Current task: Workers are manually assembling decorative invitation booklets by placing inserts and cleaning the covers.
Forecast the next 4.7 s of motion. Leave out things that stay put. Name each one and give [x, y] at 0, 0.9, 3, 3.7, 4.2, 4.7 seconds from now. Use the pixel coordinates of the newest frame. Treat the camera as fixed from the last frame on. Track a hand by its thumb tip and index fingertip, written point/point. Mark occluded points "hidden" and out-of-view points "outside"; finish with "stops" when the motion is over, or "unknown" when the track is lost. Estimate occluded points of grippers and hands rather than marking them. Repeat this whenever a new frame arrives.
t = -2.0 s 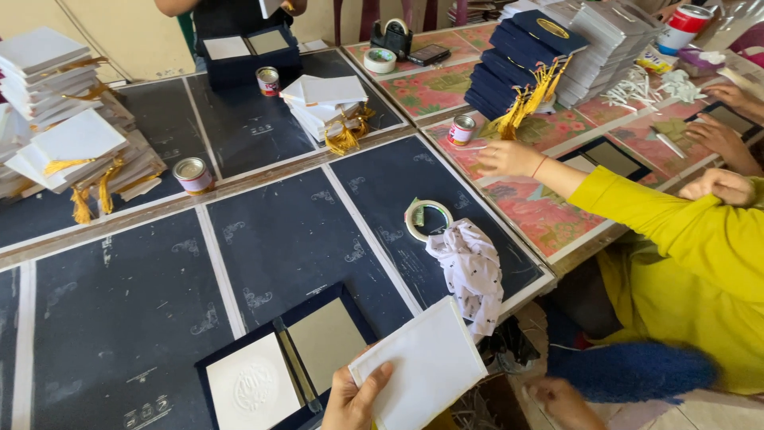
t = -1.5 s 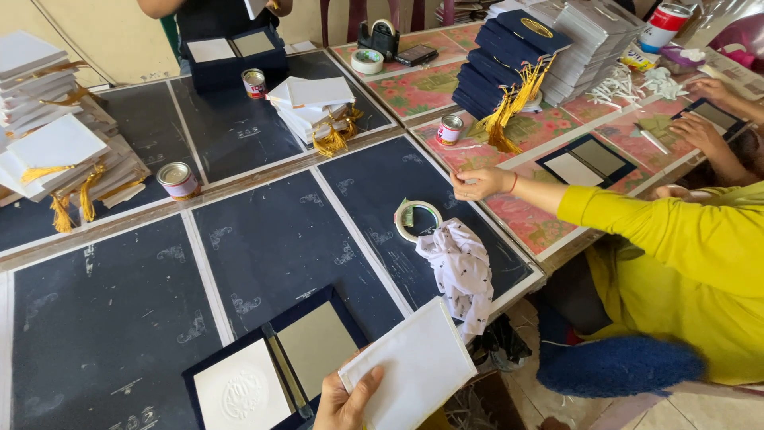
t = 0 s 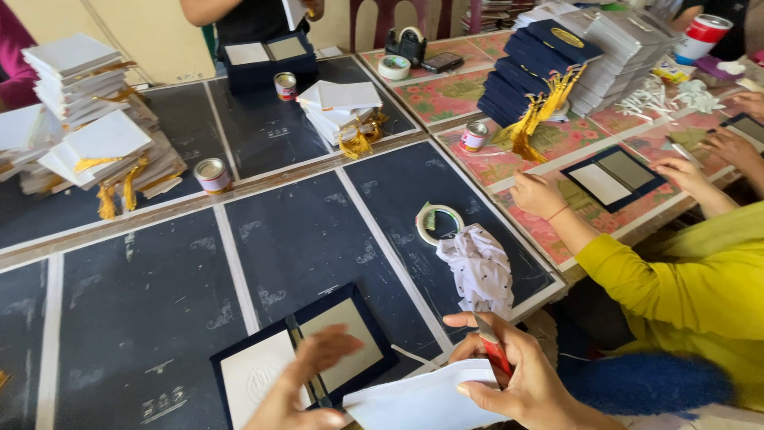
white booklet with maroon endpapers: [424, 400] [437, 386] hidden hidden [410, 338] [416, 352]
red utility knife: [492, 345] [447, 360] hidden [526, 311] [491, 316] [452, 321]
left hand: [343, 407]/[347, 324] [432, 361]/[439, 375] unknown
right hand: [461, 387]/[449, 320] [447, 366]/[434, 328] unknown

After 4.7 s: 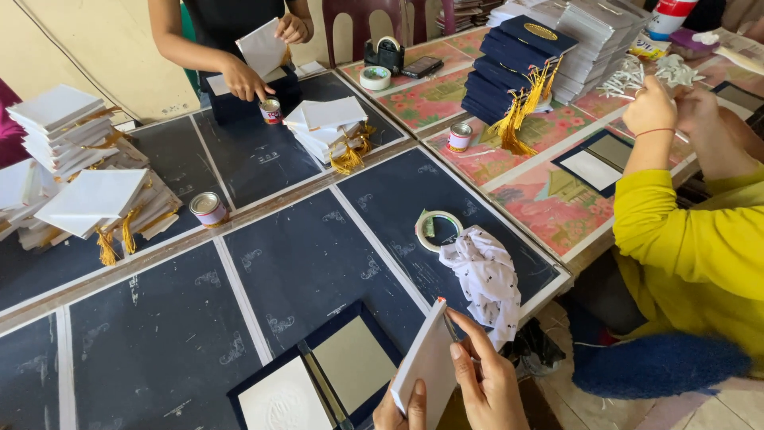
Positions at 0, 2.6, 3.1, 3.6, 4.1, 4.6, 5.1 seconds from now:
white booklet with maroon endpapers: [426, 364] [374, 332] [359, 332] [396, 336] [422, 351] [435, 385] outside
red utility knife: [456, 333] [464, 322] [436, 323] stops
left hand: [419, 380]/[416, 361] [335, 323]/[337, 325] [329, 329]/[338, 331] [372, 333]/[383, 327] [406, 340]/[397, 328] [392, 371]/[364, 353] [393, 405]/[387, 392]
right hand: [455, 345]/[447, 310] [453, 332]/[450, 324] [455, 357]/[453, 374] [452, 401]/[444, 357] [460, 380]/[459, 371] [475, 367]/[483, 359] [427, 420]/[431, 408]

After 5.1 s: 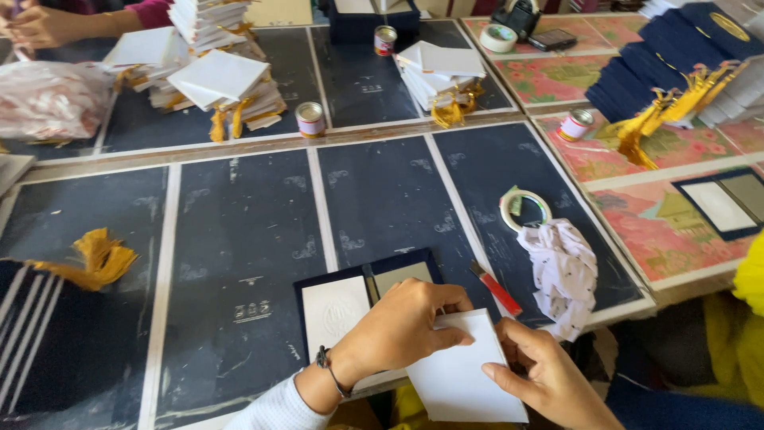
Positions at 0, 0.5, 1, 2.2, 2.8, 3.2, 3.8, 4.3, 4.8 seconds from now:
white booklet with maroon endpapers: [468, 370] [483, 323] [502, 326] [402, 314] [407, 311] [407, 313] [396, 313] stops
open navy booklet cover: [364, 305] [372, 314] [374, 314] [366, 331] [355, 333] [345, 333] stops
left hand: [468, 339]/[466, 326] [325, 321]/[298, 279] [324, 328]/[297, 289] [329, 342]/[304, 298] [281, 327]/[297, 300] [295, 330]/[293, 299] [307, 333]/[298, 302] stops
right hand: [485, 367]/[491, 359] [516, 306]/[507, 294] [519, 300]/[503, 289] [413, 294]/[413, 292] [420, 289]/[420, 286] [418, 292]/[420, 290] [406, 294]/[406, 290] [401, 296]/[403, 287] [406, 294]/[407, 283]

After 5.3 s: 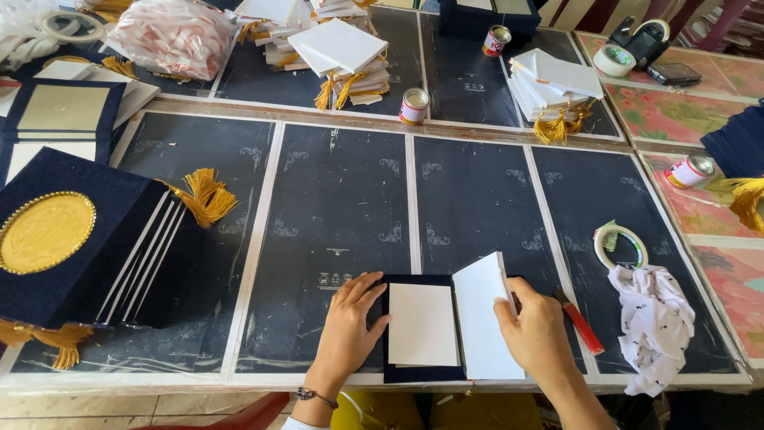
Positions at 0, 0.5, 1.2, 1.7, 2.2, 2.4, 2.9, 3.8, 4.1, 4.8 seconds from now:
white booklet with maroon endpapers: [485, 318] [481, 318] [479, 316] [494, 316] [505, 319] [498, 322] [490, 320] stops
left hand: [387, 315]/[386, 284] [387, 315]/[386, 285] [399, 315]/[401, 289] [506, 360]/[508, 322] [521, 400]/[507, 333] [524, 389]/[500, 329] [490, 365]/[498, 322] [492, 361]/[501, 326] [491, 362]/[502, 326] [482, 364]/[497, 328]
right hand: [494, 302]/[498, 291] [493, 299]/[494, 291] [487, 298]/[490, 308] [491, 287]/[510, 322] [539, 300]/[521, 290] [537, 310]/[523, 287] [527, 321]/[537, 326] [527, 322]/[536, 328] stops

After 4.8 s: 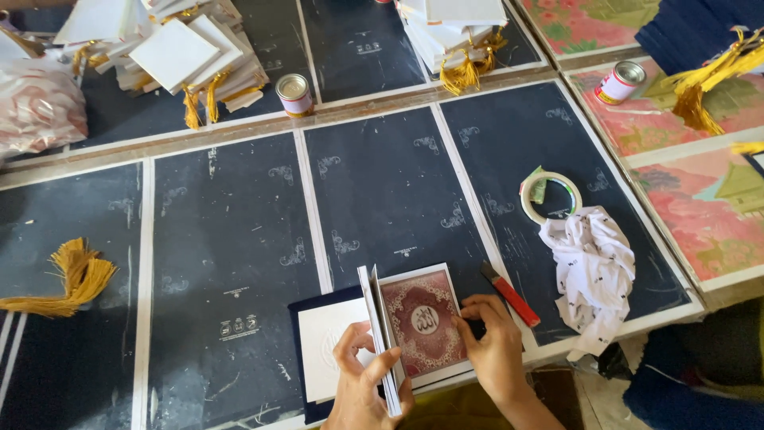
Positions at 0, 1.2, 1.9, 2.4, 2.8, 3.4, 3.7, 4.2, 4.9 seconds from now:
white patterned cloth: [590, 275] [590, 275] [590, 275] [486, 327] [414, 261] [395, 277] [396, 280] [426, 295] [416, 254]
left hand: [400, 381]/[396, 348] [403, 373]/[400, 345] [409, 381]/[396, 344] [416, 384]/[396, 346] [416, 384]/[397, 348] [423, 392]/[400, 341] stops
right hand: [455, 318]/[463, 318] [400, 313]/[420, 267] [537, 288]/[554, 245] [488, 363]/[472, 330] [421, 300]/[410, 263] [383, 351]/[379, 308] [375, 360]/[375, 307] [433, 356]/[427, 313] [428, 306]/[396, 276]

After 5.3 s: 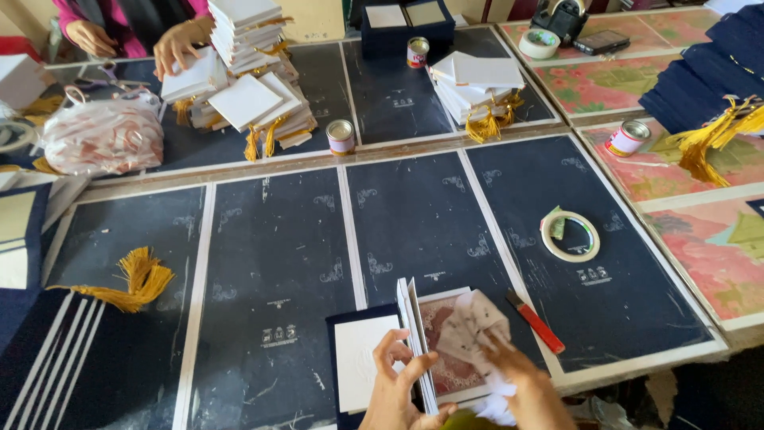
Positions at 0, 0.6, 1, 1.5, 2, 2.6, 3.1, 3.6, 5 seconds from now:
white booklet with maroon endpapers: [425, 344] [433, 345] [435, 343] [427, 345] [408, 355] [422, 345] [418, 349] [396, 361] [388, 358]
white patterned cloth: [475, 332] [601, 302] stops
left hand: [454, 403]/[433, 354] [457, 402]/[430, 348] [459, 412]/[432, 342] [443, 415]/[438, 349] [367, 391]/[371, 372] [415, 362]/[390, 355] [376, 296]/[374, 298] [363, 370]/[342, 348] [343, 377]/[331, 388]
right hand: [508, 395]/[477, 338] [518, 331]/[527, 296] [471, 330]/[464, 321] [443, 343]/[439, 337] [426, 361]/[442, 318] [431, 352]/[441, 351] [429, 349]/[435, 349] [430, 352]/[426, 329] [426, 355]/[415, 333]

